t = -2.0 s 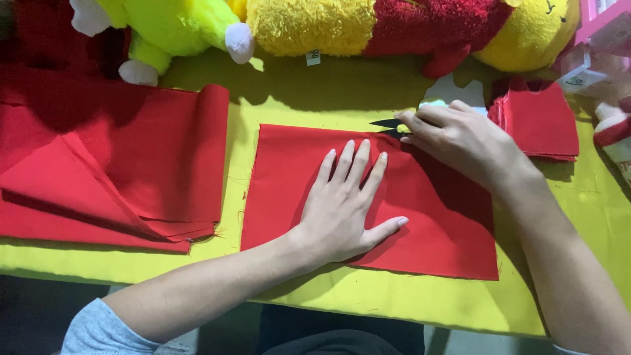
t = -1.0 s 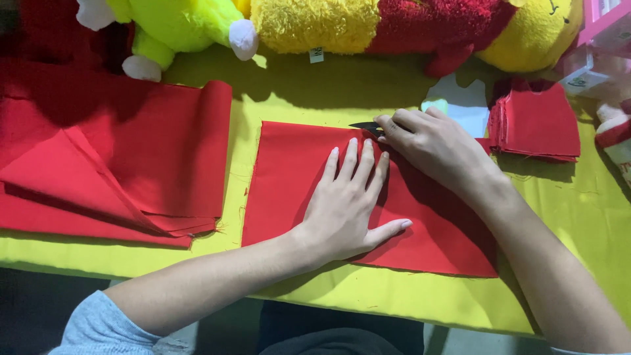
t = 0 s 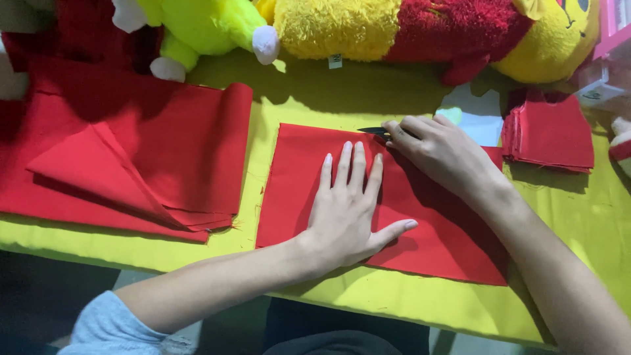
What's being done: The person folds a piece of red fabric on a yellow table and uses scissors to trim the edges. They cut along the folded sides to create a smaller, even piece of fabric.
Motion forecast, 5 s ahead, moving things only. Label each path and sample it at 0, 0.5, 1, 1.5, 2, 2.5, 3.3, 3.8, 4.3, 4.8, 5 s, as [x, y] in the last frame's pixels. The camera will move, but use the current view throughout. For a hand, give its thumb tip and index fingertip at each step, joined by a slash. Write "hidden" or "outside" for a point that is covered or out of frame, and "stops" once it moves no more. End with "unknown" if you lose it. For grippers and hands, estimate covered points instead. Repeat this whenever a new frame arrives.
small thread snips: [383, 133] [376, 130] [380, 127] [378, 131] [372, 130] [367, 130] [362, 129] [359, 129] [350, 127] [343, 127] [339, 125]
left hand: [415, 225]/[378, 152] [410, 220]/[369, 152] [410, 221]/[371, 150] [412, 222]/[374, 153] [415, 227]/[374, 152] [415, 228]/[374, 153] [410, 217]/[372, 155] [390, 219]/[353, 150] stops
right hand: [397, 145]/[390, 129] [388, 145]/[381, 122] [412, 135]/[384, 112] [404, 145]/[387, 125] [398, 145]/[379, 123] [393, 143]/[373, 123] [390, 142]/[369, 121] [384, 143]/[365, 121] [378, 141]/[358, 119] [367, 141]/[351, 120] [362, 140]/[344, 118]

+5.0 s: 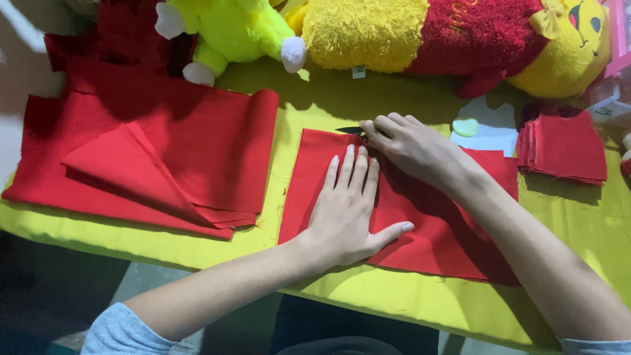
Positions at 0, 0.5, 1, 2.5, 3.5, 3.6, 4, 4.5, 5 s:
small thread snips: [359, 132] [352, 132] [344, 129] [341, 130] [328, 129] [328, 128] [322, 126] [319, 128] [399, 112]
left hand: [412, 227]/[373, 155] [413, 227]/[372, 161] [414, 228]/[370, 181] [378, 212]/[337, 150] [379, 212]/[337, 150] [379, 213]/[337, 151] [380, 212]/[337, 154] [380, 213]/[337, 155] [374, 206]/[341, 152]
right hand: [381, 147]/[364, 126] [375, 144]/[361, 129] [362, 142]/[349, 124] [359, 142]/[346, 123] [345, 139]/[334, 123] [343, 139]/[335, 122] [332, 140]/[329, 122] [329, 143]/[326, 124] [409, 128]/[408, 107]

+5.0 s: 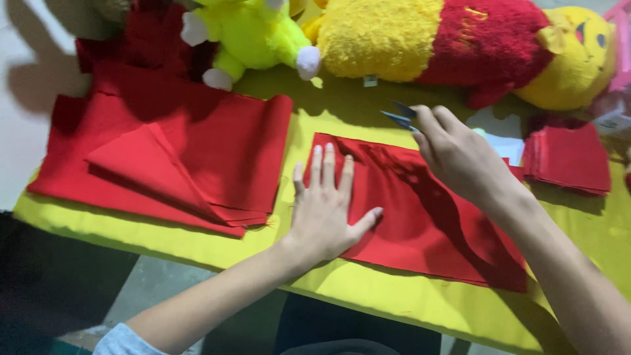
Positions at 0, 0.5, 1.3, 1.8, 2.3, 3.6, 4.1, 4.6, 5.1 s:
small thread snips: [406, 119] [448, 155] [458, 147] [459, 147] [464, 146] [507, 121] [259, 77] [204, 110] [202, 140]
rectangular red fabric piece: [416, 210] [404, 208] [408, 198] [410, 196] [403, 193] [390, 167] [158, 145] [154, 132] [153, 131]
left hand: [381, 210]/[349, 156] [372, 163]/[358, 139] [359, 134]/[344, 139] [364, 132]/[353, 138] [355, 144]/[356, 142] [297, 142]/[290, 103] [48, 91]/[72, 92] [116, 100]/[89, 80] [168, 118]/[131, 96]
right hand: [416, 135]/[415, 115] [448, 167]/[456, 150] [465, 159]/[473, 142] [465, 156]/[468, 144] [470, 155]/[477, 143] [480, 116]/[482, 117] [241, 86]/[254, 102] [213, 107]/[215, 103] [214, 145]/[207, 135]

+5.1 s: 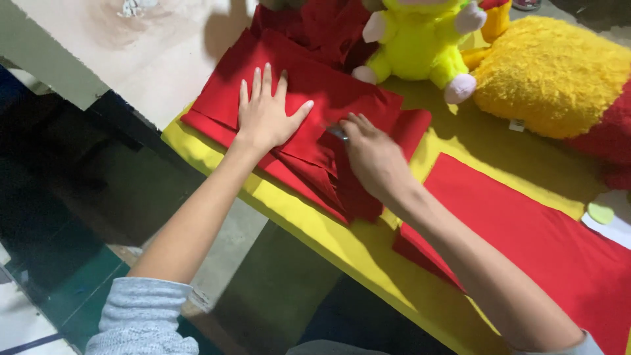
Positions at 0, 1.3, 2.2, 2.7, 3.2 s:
small thread snips: [339, 132] [610, 271] outside [621, 256] [583, 243]
rectangular red fabric piece: [301, 110] [339, 125] stops
pale blue paper template: [613, 217] [613, 217] [613, 217] [613, 218] [594, 212]
light green tailor's chalk: [600, 213] [600, 213] [592, 224] [595, 225] [560, 208]
left hand: [312, 102]/[283, 72] [605, 219]/[607, 187] [602, 211]/[600, 188] [599, 215]/[588, 202] [575, 205]/[532, 178]
right hand: [350, 141]/[342, 129] [608, 272]/[613, 249] outside/[616, 258] [621, 251]/[606, 252] [587, 259]/[590, 256]

